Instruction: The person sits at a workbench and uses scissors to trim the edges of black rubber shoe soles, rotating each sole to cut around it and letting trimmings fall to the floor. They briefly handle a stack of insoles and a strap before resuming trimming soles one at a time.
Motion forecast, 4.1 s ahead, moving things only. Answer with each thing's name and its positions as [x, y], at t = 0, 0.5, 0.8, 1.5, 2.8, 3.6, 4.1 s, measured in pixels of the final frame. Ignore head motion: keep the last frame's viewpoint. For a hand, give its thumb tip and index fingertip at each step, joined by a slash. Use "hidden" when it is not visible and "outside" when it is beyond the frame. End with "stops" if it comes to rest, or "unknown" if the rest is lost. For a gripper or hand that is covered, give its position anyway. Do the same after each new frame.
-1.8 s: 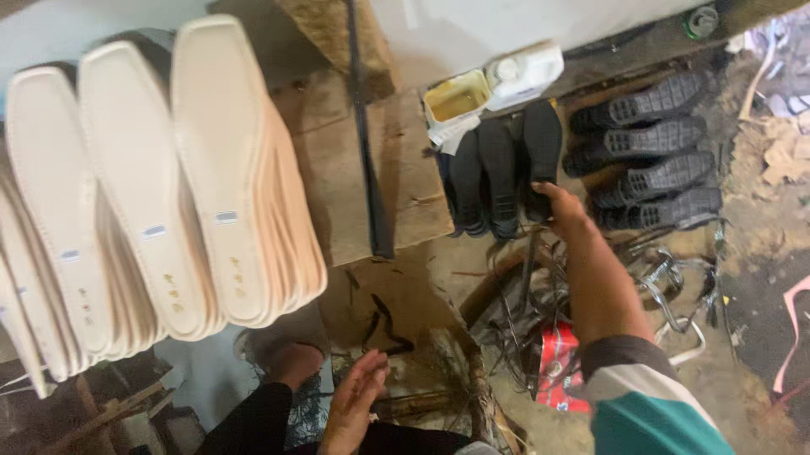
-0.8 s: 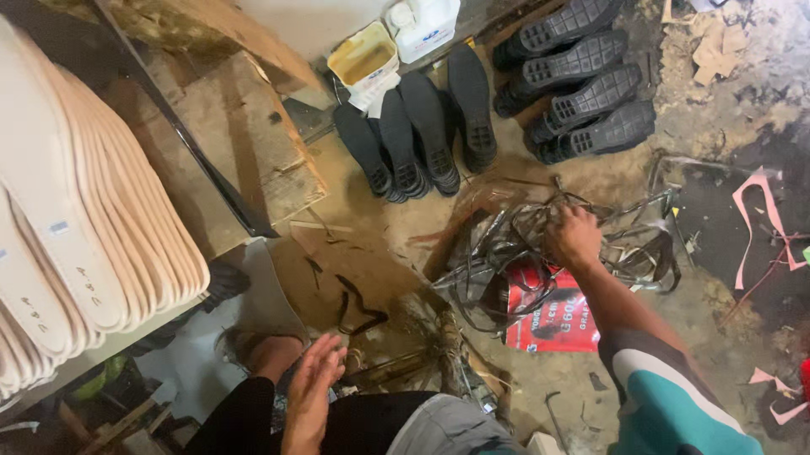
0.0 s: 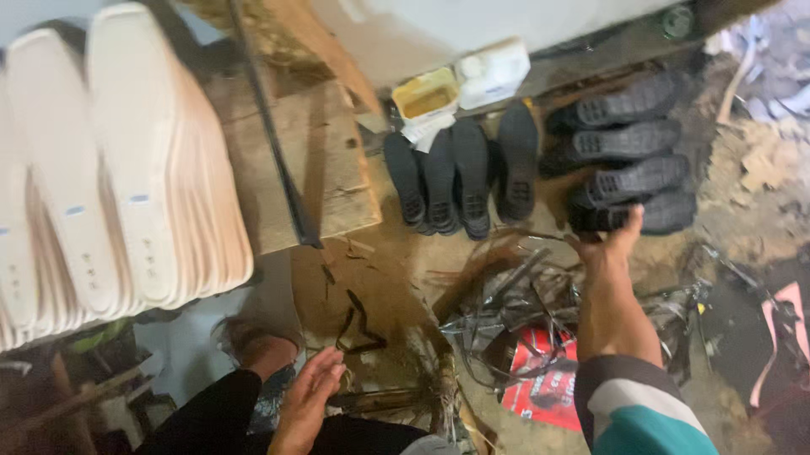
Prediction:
stack of black rubber soles: [635, 215] [633, 216] [620, 228] [401, 361] outside outside outside
left hand: [340, 354]/[338, 335] [354, 350]/[349, 334] [354, 353]/[347, 331] [352, 385]/[342, 341] outside outside outside
right hand: [659, 187]/[616, 190] [661, 181]/[609, 180] [633, 190]/[597, 169] [421, 368]/[401, 354] outside outside outside

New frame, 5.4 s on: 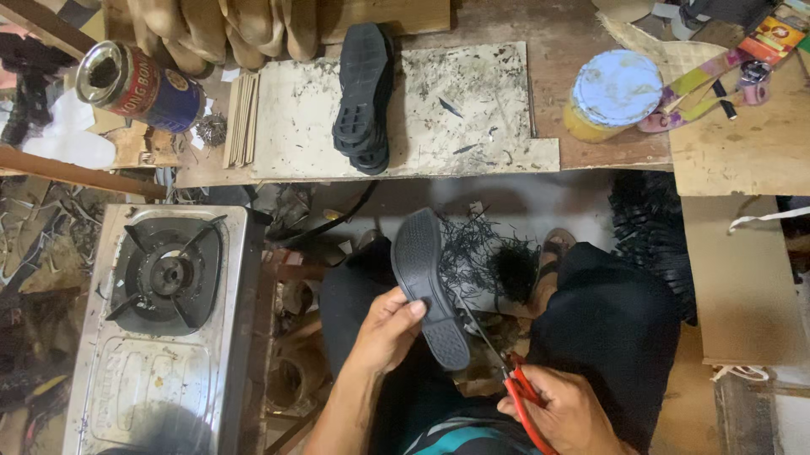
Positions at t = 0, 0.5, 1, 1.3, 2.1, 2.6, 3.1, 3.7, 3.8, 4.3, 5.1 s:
black rubber sole: [428, 288] [427, 291] [437, 296] [462, 299] [452, 317] [450, 316] [446, 326] [447, 330] [447, 330] [445, 326] [430, 322]
red-handled scissors: [506, 373] [504, 374] [506, 372] [527, 347] [494, 345] [494, 351] [493, 345] [496, 348] [498, 351] [500, 352] [515, 351]
left hand: [424, 308]/[438, 287] [442, 321]/[440, 296] [449, 323]/[449, 295] [462, 320]/[462, 290] [441, 311]/[443, 290] [439, 315]/[442, 292] [436, 319]/[440, 294] [440, 321]/[445, 296] [438, 321]/[443, 297] [433, 316]/[439, 291] [422, 319]/[434, 289]
right hand: [504, 402]/[506, 377] [504, 404]/[505, 381] [500, 402]/[505, 375] [504, 384]/[515, 362] [479, 376]/[504, 346] [479, 382]/[497, 342] [478, 378]/[500, 339] [483, 380]/[504, 354] [485, 382]/[506, 357] [488, 384]/[504, 350] [509, 388]/[520, 343]

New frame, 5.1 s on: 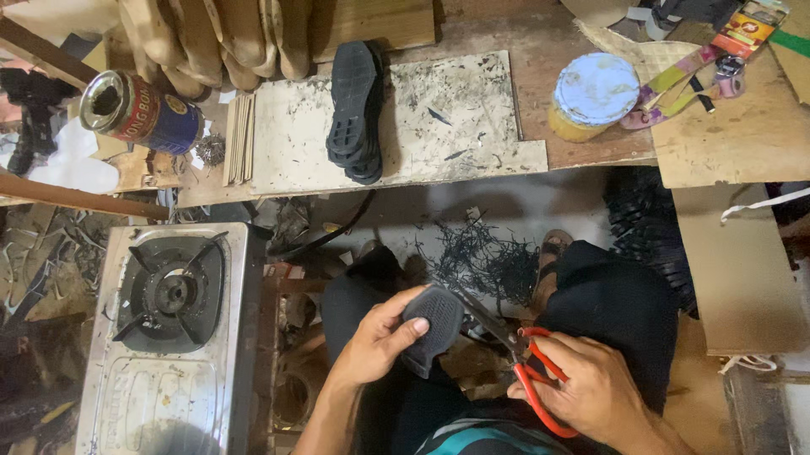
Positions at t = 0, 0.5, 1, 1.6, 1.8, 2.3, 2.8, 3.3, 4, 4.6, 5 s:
black rubber sole: [432, 326] [438, 328] [441, 337] [447, 344] [486, 366] [445, 296] [393, 278] [394, 287] [402, 294] [411, 302] [420, 310]
red-handled scissors: [518, 350] [525, 353] [536, 364] [540, 364] [520, 329] [521, 326] [514, 351] [516, 362] stops
left hand: [423, 323]/[434, 292] [428, 330]/[442, 298] [428, 337]/[446, 308] [440, 346]/[458, 316] [471, 365]/[490, 330] [448, 321]/[447, 293] [408, 301]/[393, 265] [406, 310]/[393, 275] [415, 318]/[404, 282] [423, 329]/[418, 292] [426, 339]/[427, 302]
right hand: [514, 387]/[522, 341] [518, 396]/[529, 343] [544, 397]/[546, 364] [541, 402]/[548, 367] [515, 375]/[522, 354] [497, 357]/[504, 328] [509, 393]/[519, 341] [507, 399]/[518, 362] [505, 398]/[512, 353] stops

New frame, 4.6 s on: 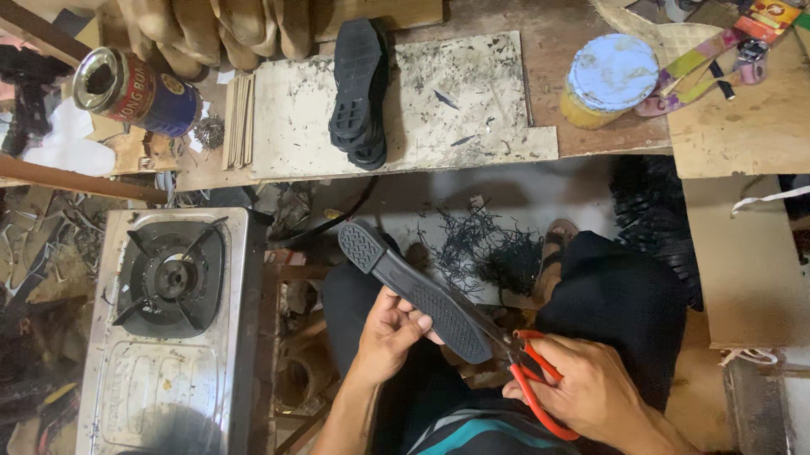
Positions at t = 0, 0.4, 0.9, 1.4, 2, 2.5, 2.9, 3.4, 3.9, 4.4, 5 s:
black rubber sole: [414, 291] [422, 300] [446, 310] [459, 319] [454, 322] [454, 322] [451, 327] [476, 103] [475, 95] [482, 82] [483, 86]
red-handled scissors: [513, 350] [513, 351] [509, 358] [494, 330] [519, 353] [535, 351] [549, 366] [544, 340] [541, 338] [543, 330] [543, 327]
left hand: [425, 318]/[421, 281] [428, 328]/[430, 291] [428, 310]/[430, 277] [442, 309]/[448, 286] [445, 321]/[453, 298] [445, 327]/[459, 295] [441, 332]/[457, 297] [429, 178]/[425, 170] [474, 170]/[472, 143] [479, 160]/[471, 121] [335, 89]/[318, 81]
right hand: [509, 391]/[514, 344] [510, 391]/[517, 343] [498, 378]/[516, 372] [483, 368]/[505, 317] [510, 392]/[521, 350] [528, 394]/[541, 347] [554, 401]/[564, 369] [546, 365]/[556, 335] [537, 357]/[553, 325] [525, 333]/[540, 310] [530, 327]/[541, 298]

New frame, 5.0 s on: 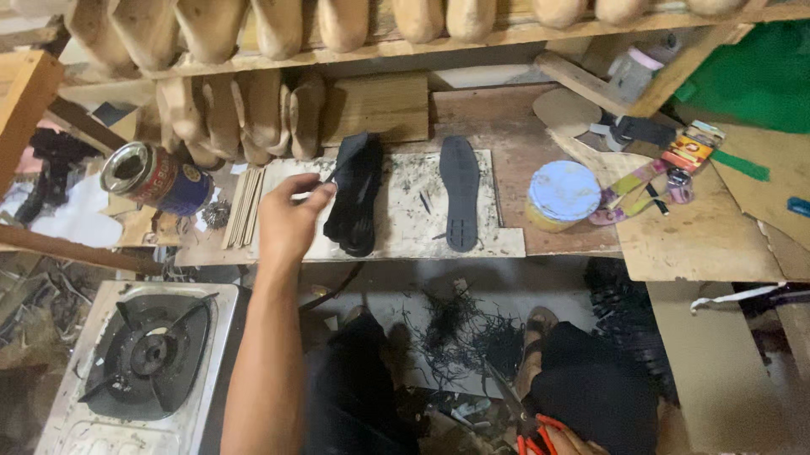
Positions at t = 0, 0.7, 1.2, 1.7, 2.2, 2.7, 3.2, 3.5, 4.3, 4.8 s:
black rubber sole: [351, 171] [368, 397] [376, 369] [380, 375] [358, 362] [357, 357] [384, 363] [393, 369] [410, 385] [433, 393]
red-handled scissors: [524, 422] [517, 435] [480, 433] [467, 425] outside outside outside outside [490, 453] [494, 438]
left hand: [333, 189]/[319, 180] [394, 364]/[403, 346] [369, 373]/[373, 354] [383, 386]/[391, 365] [385, 393]/[388, 379] [390, 397]/[387, 376] [408, 398]/[410, 369] [404, 403]/[408, 371] [420, 394]/[419, 370] [442, 405]/[441, 372]
right hand: [510, 422]/[521, 389] outside/[510, 430] outside/[483, 419] outside/[472, 408] outside outside outside/[489, 442] outside outside outside/[477, 443]

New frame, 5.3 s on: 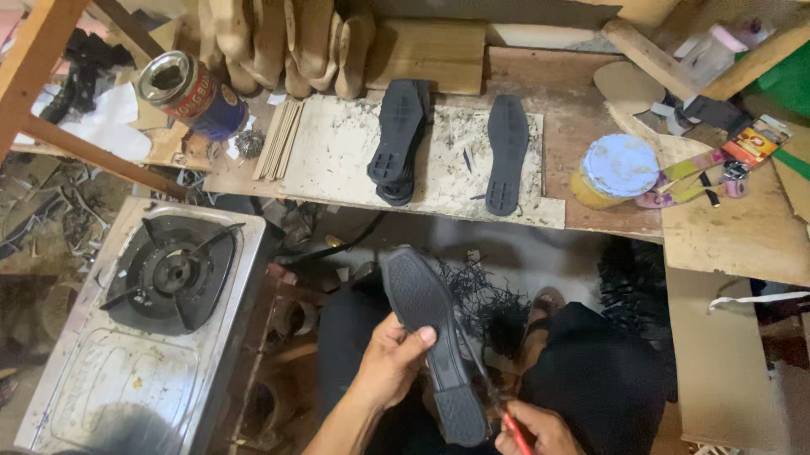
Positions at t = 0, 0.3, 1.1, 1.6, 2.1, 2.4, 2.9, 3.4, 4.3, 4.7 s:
black rubber sole: [434, 341] [455, 356] [460, 349] [455, 365] [434, 355] [431, 359] [428, 365] [432, 379] [438, 382] [498, 391]
red-handled scissors: [497, 404] [496, 384] [503, 385] [498, 395] [496, 381] [494, 382] [504, 402] [525, 428] [529, 432] [532, 369]
left hand: [432, 334]/[437, 318] [456, 360]/[460, 336] [445, 341]/[455, 320] [440, 350]/[451, 332] [421, 345]/[431, 332] [421, 356]/[433, 345] [419, 361]/[431, 353] [419, 375]/[434, 367] [426, 379]/[443, 369] [482, 397]/[491, 368]
right hand: [496, 422]/[489, 413] [485, 409]/[489, 395] [493, 412]/[495, 397] [487, 423]/[496, 405] [488, 427]/[499, 397] [483, 432]/[502, 388] outside/[504, 393] outside/[532, 428] outside/[532, 425] [514, 403]/[530, 400]

